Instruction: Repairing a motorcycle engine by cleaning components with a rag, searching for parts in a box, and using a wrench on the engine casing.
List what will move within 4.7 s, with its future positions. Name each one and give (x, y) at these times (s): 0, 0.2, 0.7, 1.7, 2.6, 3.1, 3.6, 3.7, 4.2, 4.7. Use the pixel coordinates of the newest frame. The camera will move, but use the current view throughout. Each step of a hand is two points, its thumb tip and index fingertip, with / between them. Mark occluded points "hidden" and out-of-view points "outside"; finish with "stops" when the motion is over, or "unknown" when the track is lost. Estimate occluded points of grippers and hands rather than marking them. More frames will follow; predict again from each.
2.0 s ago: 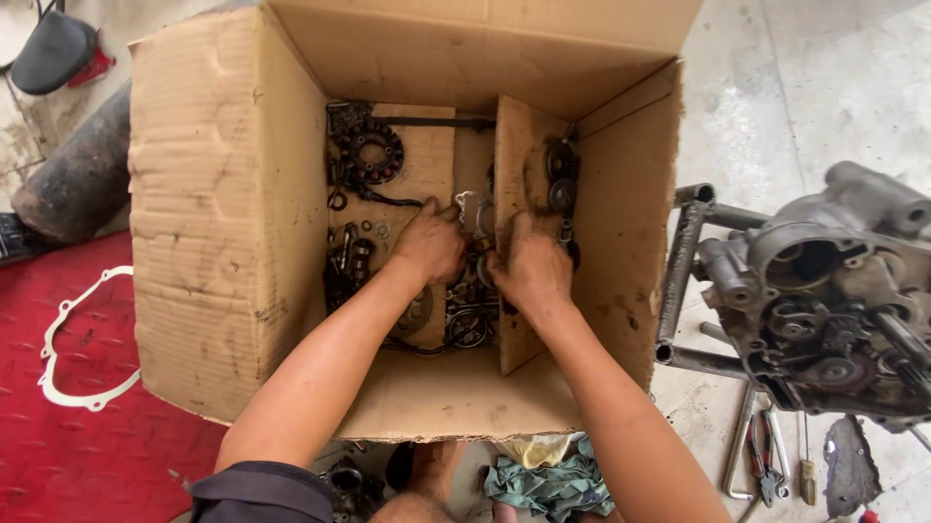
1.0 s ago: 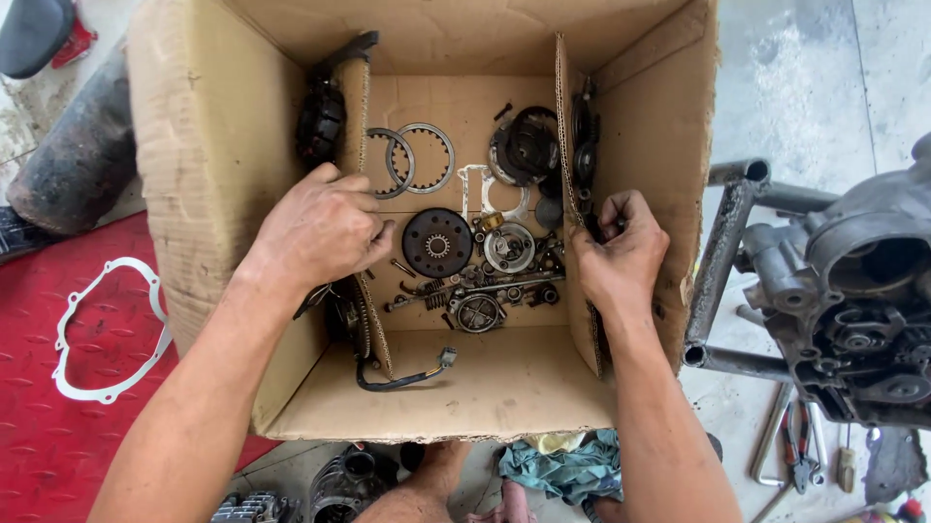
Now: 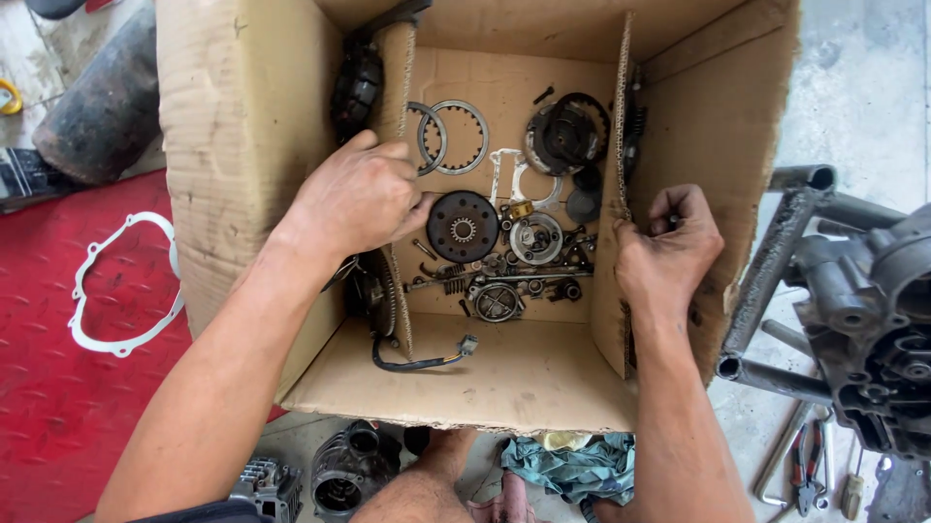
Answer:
oil-stained cardboard flap: (624, 196) (617, 187) (610, 191) (605, 186) (574, 191) (567, 178) stops
plain cardboard flap: (393, 182) (399, 179) (428, 169) (430, 179) stops
small dark gear: (632, 158) (632, 158) (632, 158) (632, 158) (632, 158) (632, 158) (620, 196) (617, 253) (606, 266) (606, 266)
left hand: (428, 200)/(399, 205) (444, 201)/(416, 207) (471, 222)/(466, 201) (492, 245)/(493, 255) (543, 301)/(577, 286) (581, 287)/(583, 277) (569, 256)/(575, 225) (571, 274)/(582, 248) (502, 200)/(515, 183) (313, 83)/outside
right hand: (628, 224)/(651, 221) (625, 222)/(649, 216) (619, 227)/(633, 216) (595, 228)/(609, 214) (687, 418)/(677, 418) (678, 398)/(676, 406) (590, 370)/(597, 372) (592, 371)/(599, 370) (572, 366)/(586, 356) (543, 366)/(559, 338)

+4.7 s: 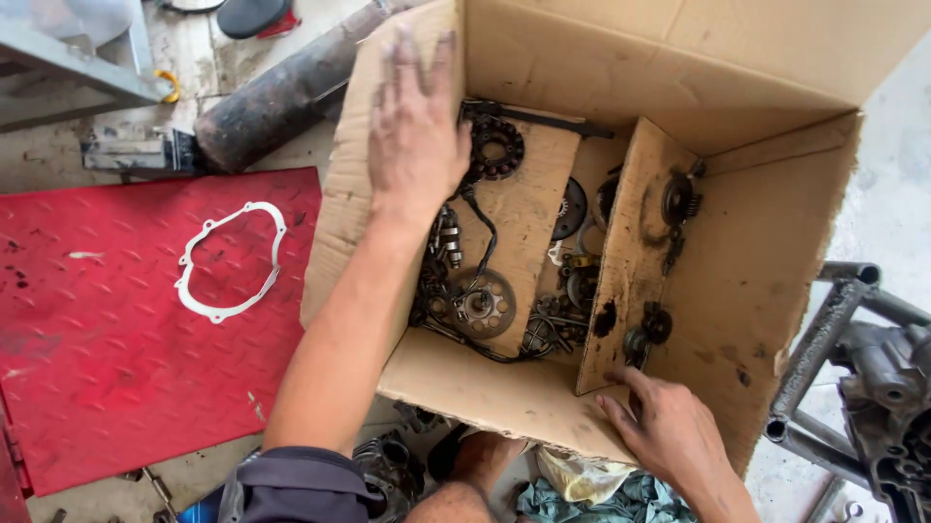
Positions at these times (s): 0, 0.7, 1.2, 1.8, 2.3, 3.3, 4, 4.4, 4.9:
large steel gear with round holes: (480, 302) (483, 307) (533, 246) (523, 241) stops
stator coil with cable: (493, 150) (493, 150) (493, 150) (493, 150) (482, 139) hidden hidden hidden (488, 179)
left hand: (463, 125)/(454, 30) (444, 117)/(446, 39) (446, 119)/(441, 64) (449, 120)/(439, 82) (431, 99)/(436, 57) (422, 96)/(446, 68) (426, 107)/(453, 81) (428, 109)/(453, 82) (446, 105)/(458, 86)
right hand: (602, 396)/(616, 375) (491, 308)/(492, 270) (531, 256)/(568, 212) (454, 271)/(449, 264) (489, 154)/(501, 102) (488, 132)/(488, 140) (502, 139)/(500, 139) (477, 132)/(477, 135) (536, 144)/(528, 149)

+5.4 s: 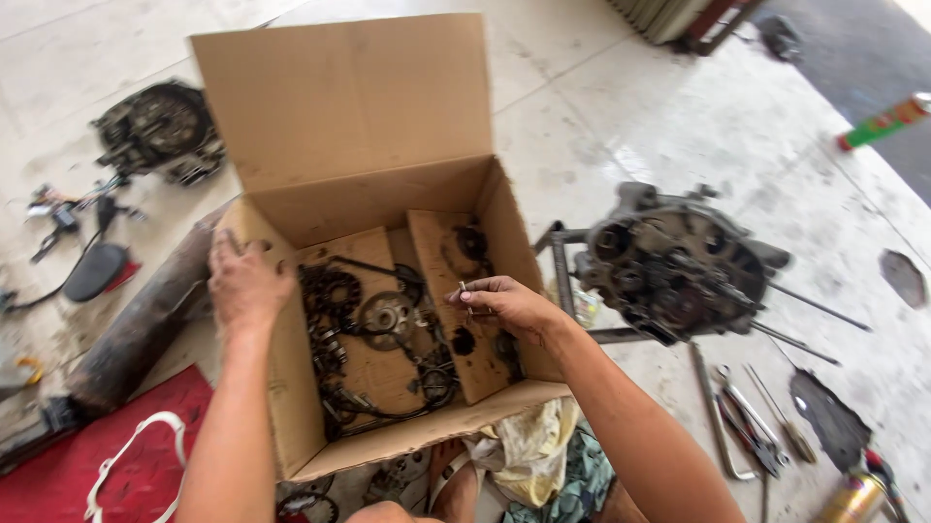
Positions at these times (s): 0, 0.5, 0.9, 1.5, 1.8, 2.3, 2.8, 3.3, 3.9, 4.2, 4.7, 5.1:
small metal lever with spring: (463, 296) (690, 348) (688, 328) (653, 318) (641, 313) (643, 314) (641, 314) (637, 313) (642, 316) (644, 317) (644, 334) (646, 403)
left hand: (282, 269)/(267, 253) (448, 250)/(457, 227) (615, 298)/(629, 269) (627, 310)/(635, 292) (628, 314)/(629, 299) (626, 313)/(615, 307) (630, 318)/(620, 309) (627, 320)/(618, 311) (630, 320)/(624, 304) (627, 321)/(622, 304) (615, 327)/(615, 301) (618, 341)/(612, 315)
right hand: (463, 300)/(457, 304) (687, 349)/(687, 335) (686, 332)/(692, 325) (662, 329)/(662, 324) (652, 327)/(648, 320) (651, 325)/(651, 320) (648, 326)/(647, 324) (645, 321)/(644, 319) (642, 320)/(646, 318) (645, 319)/(648, 319) (647, 316)/(648, 326) (669, 373)/(645, 387)

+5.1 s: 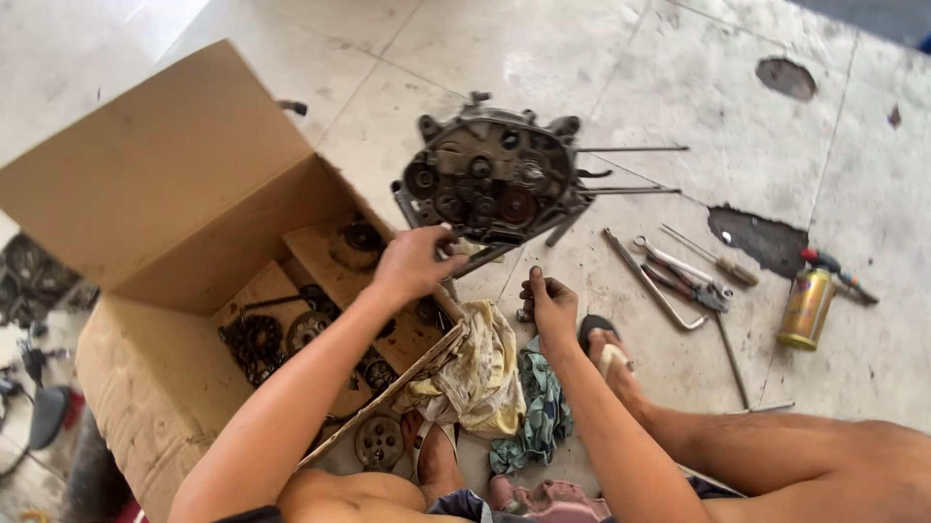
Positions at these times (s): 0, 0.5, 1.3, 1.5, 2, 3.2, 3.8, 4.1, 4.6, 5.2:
stained pale yellow rag: (473, 378) (473, 378) (473, 378) (473, 378) (473, 378) (468, 385) (508, 366) (483, 346) (504, 360) (521, 354)
small metal lever with spring: (527, 302) (524, 262) (510, 286) (511, 287) (503, 290) hidden hidden hidden hidden hidden
left hand: (463, 261)/(456, 241) (476, 240)/(467, 241) (473, 239)/(470, 242) (472, 246)/(464, 250) (476, 236)/(464, 246) (485, 238)/(464, 262) (497, 340)/(484, 323) (533, 358)/(528, 385) (410, 311)/(363, 283) (414, 323)/(380, 295)
right hand: (532, 267)/(523, 289) (550, 240)/(530, 249) (520, 262)/(505, 276) (520, 262)/(506, 277) (508, 265)/(497, 280) (475, 367)/(477, 349) (500, 287)/(500, 298) (506, 290)/(510, 305) (509, 302)/(511, 300) (564, 314)/(563, 298)

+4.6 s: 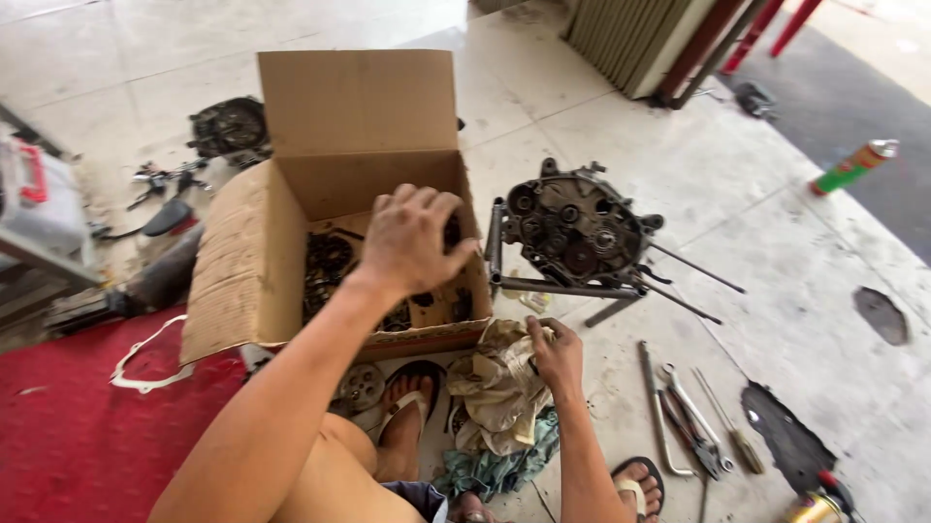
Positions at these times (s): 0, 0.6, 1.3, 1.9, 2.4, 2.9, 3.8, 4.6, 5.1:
stained pale yellow rag: (499, 385) (517, 382) (504, 389) stops
left hand: (476, 249)/(457, 214) (470, 264)/(457, 238) (423, 229)/(416, 208) (348, 265)/(353, 263) (358, 285)/(353, 277) (376, 269)/(375, 259) (435, 220)/(436, 215) (410, 248)/(408, 245) (438, 299)/(447, 294)
right hand: (536, 319)/(537, 322) (577, 329)/(582, 323) (611, 300)/(624, 278) (502, 325)/(502, 315) (423, 311)/(425, 298) (434, 283)/(426, 270) (459, 277)/(454, 267) (485, 280)/(487, 269) (483, 282)/(482, 273)

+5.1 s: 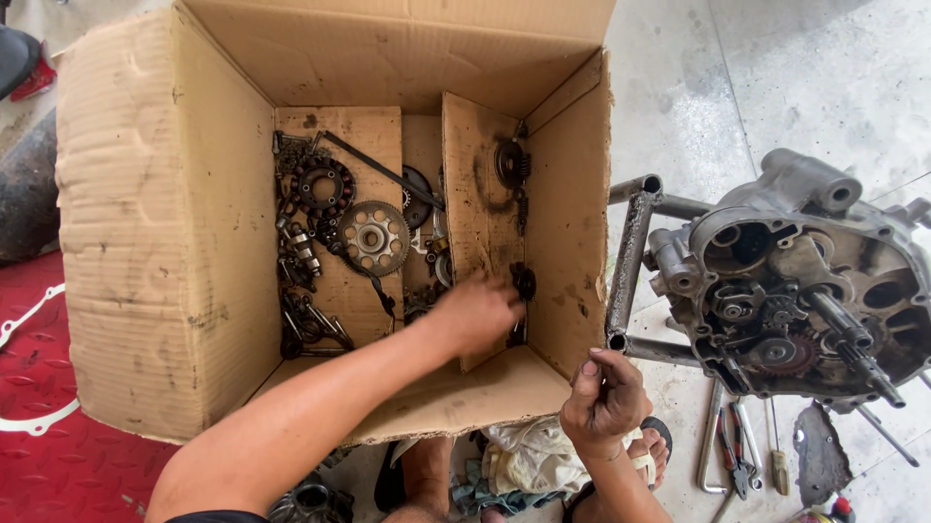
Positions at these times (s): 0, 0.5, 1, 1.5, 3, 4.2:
bunch of long steel bolts: (313, 323) (313, 323) (313, 323) hidden (393, 353) hidden
left hand: (493, 317)/(506, 307) (506, 249)/(514, 239) (312, 230)/(321, 216) (321, 319)/(331, 310) (386, 363)/(374, 330) (879, 430)/outside
right hand: (596, 366)/(600, 354) (582, 360)/(582, 349) (569, 354)/(569, 354) (573, 348)/(572, 351) (553, 387)/(551, 378) outside

